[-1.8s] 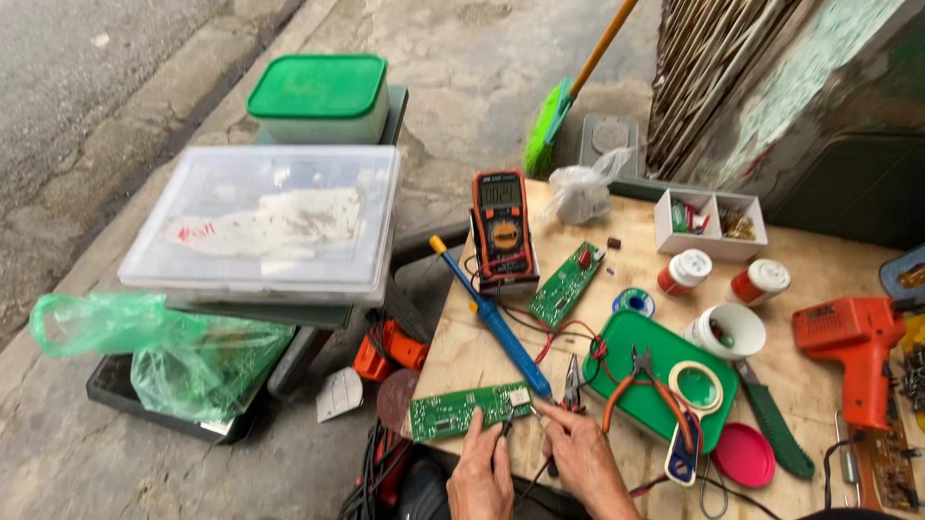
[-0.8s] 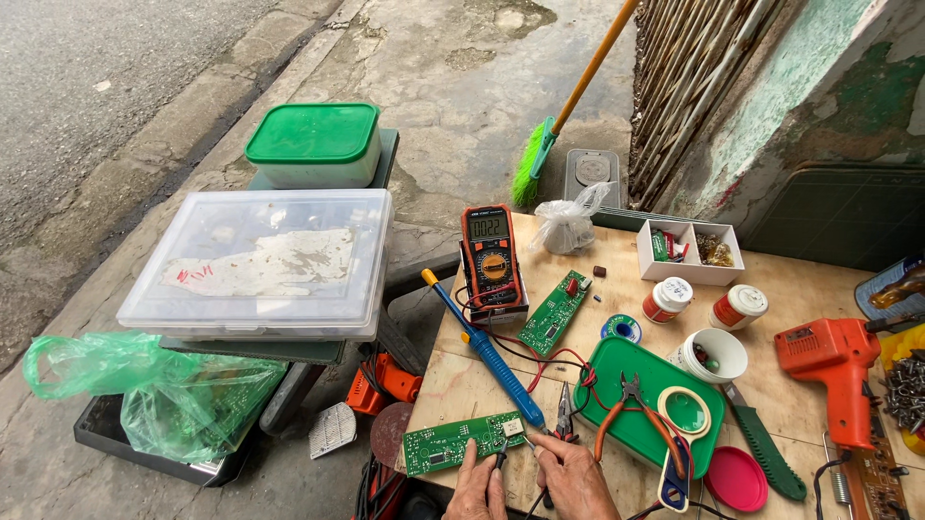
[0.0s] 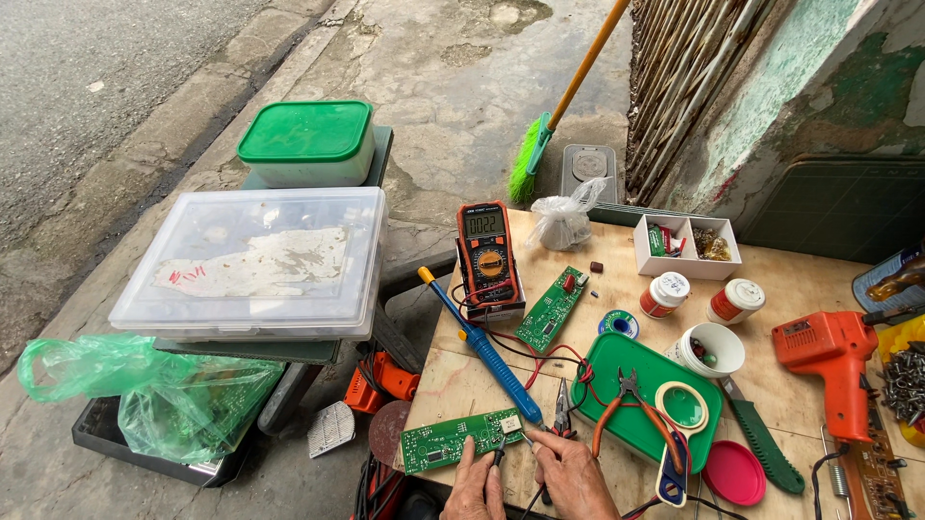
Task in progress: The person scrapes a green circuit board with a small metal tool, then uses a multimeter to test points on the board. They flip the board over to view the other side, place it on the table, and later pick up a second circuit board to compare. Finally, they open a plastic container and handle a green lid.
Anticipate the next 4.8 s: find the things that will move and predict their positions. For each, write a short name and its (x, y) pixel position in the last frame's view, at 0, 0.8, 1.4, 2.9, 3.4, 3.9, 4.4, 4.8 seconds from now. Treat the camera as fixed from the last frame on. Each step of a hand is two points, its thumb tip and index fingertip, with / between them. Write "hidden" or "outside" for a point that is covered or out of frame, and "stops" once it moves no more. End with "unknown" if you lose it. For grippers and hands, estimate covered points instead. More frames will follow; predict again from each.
black multimeter probe: (496, 461) (496, 461) (496, 461) (496, 461) (497, 461) (494, 453) (620, 484) (796, 468)
red multimeter probe: (543, 481) (544, 481) (544, 481) (544, 481) (545, 482) (544, 479) (607, 511) (812, 499)
left hand: (494, 468)/(493, 455) (494, 468)/(494, 455) (495, 468)/(494, 455) (496, 469)/(495, 456) (496, 469)/(495, 455) (495, 468)/(490, 452) (588, 515)/(578, 508) (475, 462)/(467, 404)
right hand: (540, 444)/(524, 433) (541, 446)/(523, 431) (540, 446)/(524, 431) (542, 445)/(524, 435) (543, 448)/(524, 436) (544, 452)/(525, 436) (600, 489)/(617, 516) (786, 466)/(779, 479)

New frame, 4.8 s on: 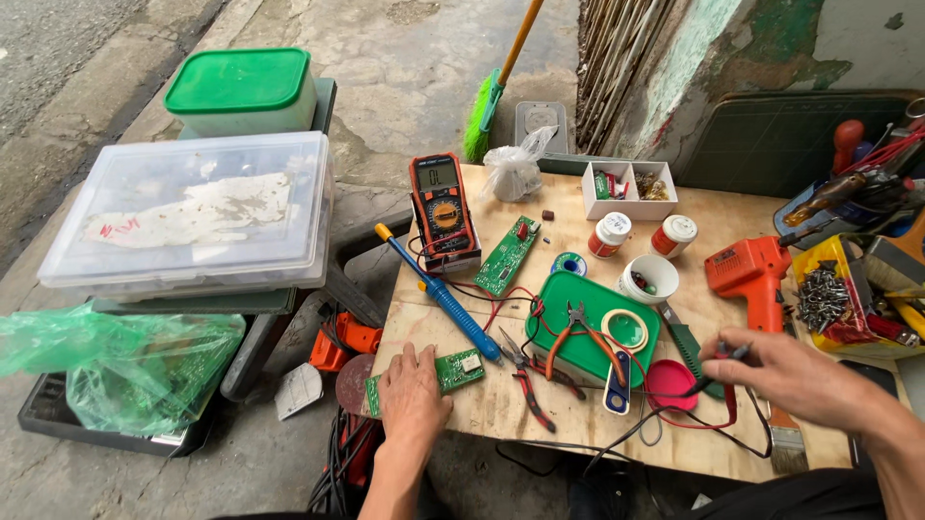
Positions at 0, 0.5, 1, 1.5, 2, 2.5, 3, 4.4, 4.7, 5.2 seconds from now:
green and tan circuit board with white block: (425, 380) (425, 384) (521, 388) (581, 383) (539, 357) (507, 357) (495, 356) (485, 362) (485, 362) (479, 354)
black multimeter probe: (718, 370) (663, 363) stops
red multimeter probe: (728, 390) (705, 413) stops
left hand: (439, 400)/(429, 348) (448, 397)/(425, 371) (525, 420)/(505, 356) (582, 408)/(566, 343) (508, 375)/(430, 326) (487, 378)/(494, 372) (448, 369)/(473, 378) (493, 378)/(506, 361) (519, 389)/(509, 355) (519, 392)/(512, 361)
right hand: (706, 364)/(702, 378) (702, 350)/(696, 317) (610, 389)/(571, 325) (624, 404)/(606, 349) (603, 378)/(594, 342) (576, 376)/(562, 344) (561, 367)/(543, 371) (546, 385)/(537, 378) (544, 391)/(537, 379) (543, 393)/(536, 380)

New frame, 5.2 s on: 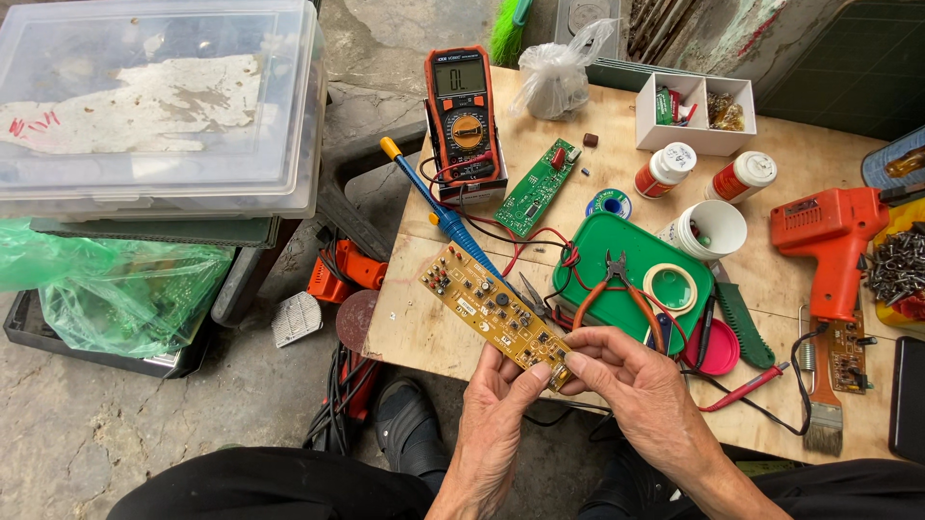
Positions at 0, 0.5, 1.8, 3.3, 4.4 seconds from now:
green and tan circuit board with white block: (500, 315) (498, 315) (469, 354) (452, 382) (449, 379)
left hand: (546, 366)/(538, 323) (537, 362)/(532, 321) (532, 371)/(509, 304) (520, 380)/(501, 333) (513, 380)/(499, 334)
right hand: (571, 362)/(562, 344) (563, 371)/(559, 349) (549, 389)/(549, 369) (534, 410)/(529, 394) (536, 419)/(522, 400)

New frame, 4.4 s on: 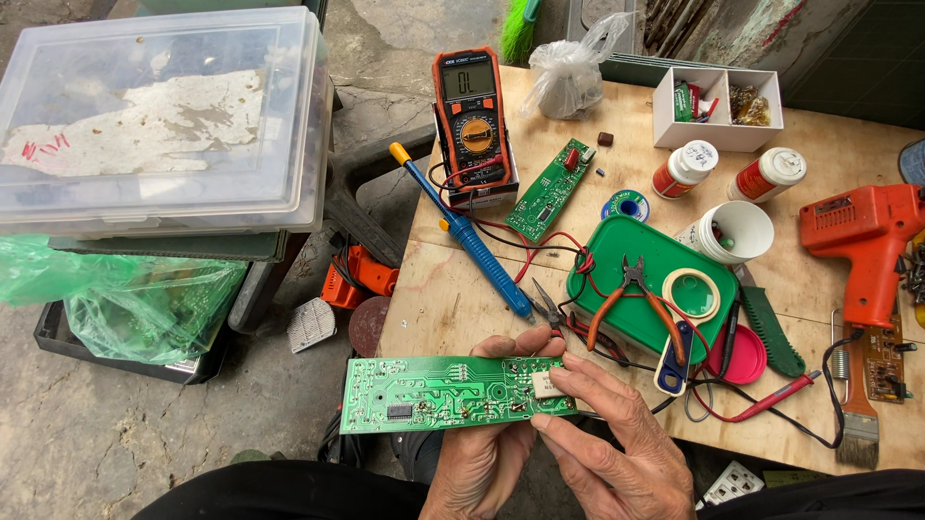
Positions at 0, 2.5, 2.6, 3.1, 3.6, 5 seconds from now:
green and tan circuit board with white block: (458, 393) (475, 322) (468, 316) (470, 317) (460, 310) (457, 309)
green and tan circuit board with red capacitor: (551, 189) (668, 157) (708, 185) (751, 248) (717, 264) (687, 261)
left hand: (524, 393)/(509, 345) (497, 360)/(460, 333) (496, 358)/(457, 331) (497, 354)/(458, 327) (484, 346)/(436, 323) (476, 348)/(435, 327)
right hand: (548, 435)/(533, 416) (678, 196)/(656, 201) (733, 216)/(685, 230) (836, 289)/(750, 260) (776, 304)/(717, 266) (730, 303)/(699, 266)

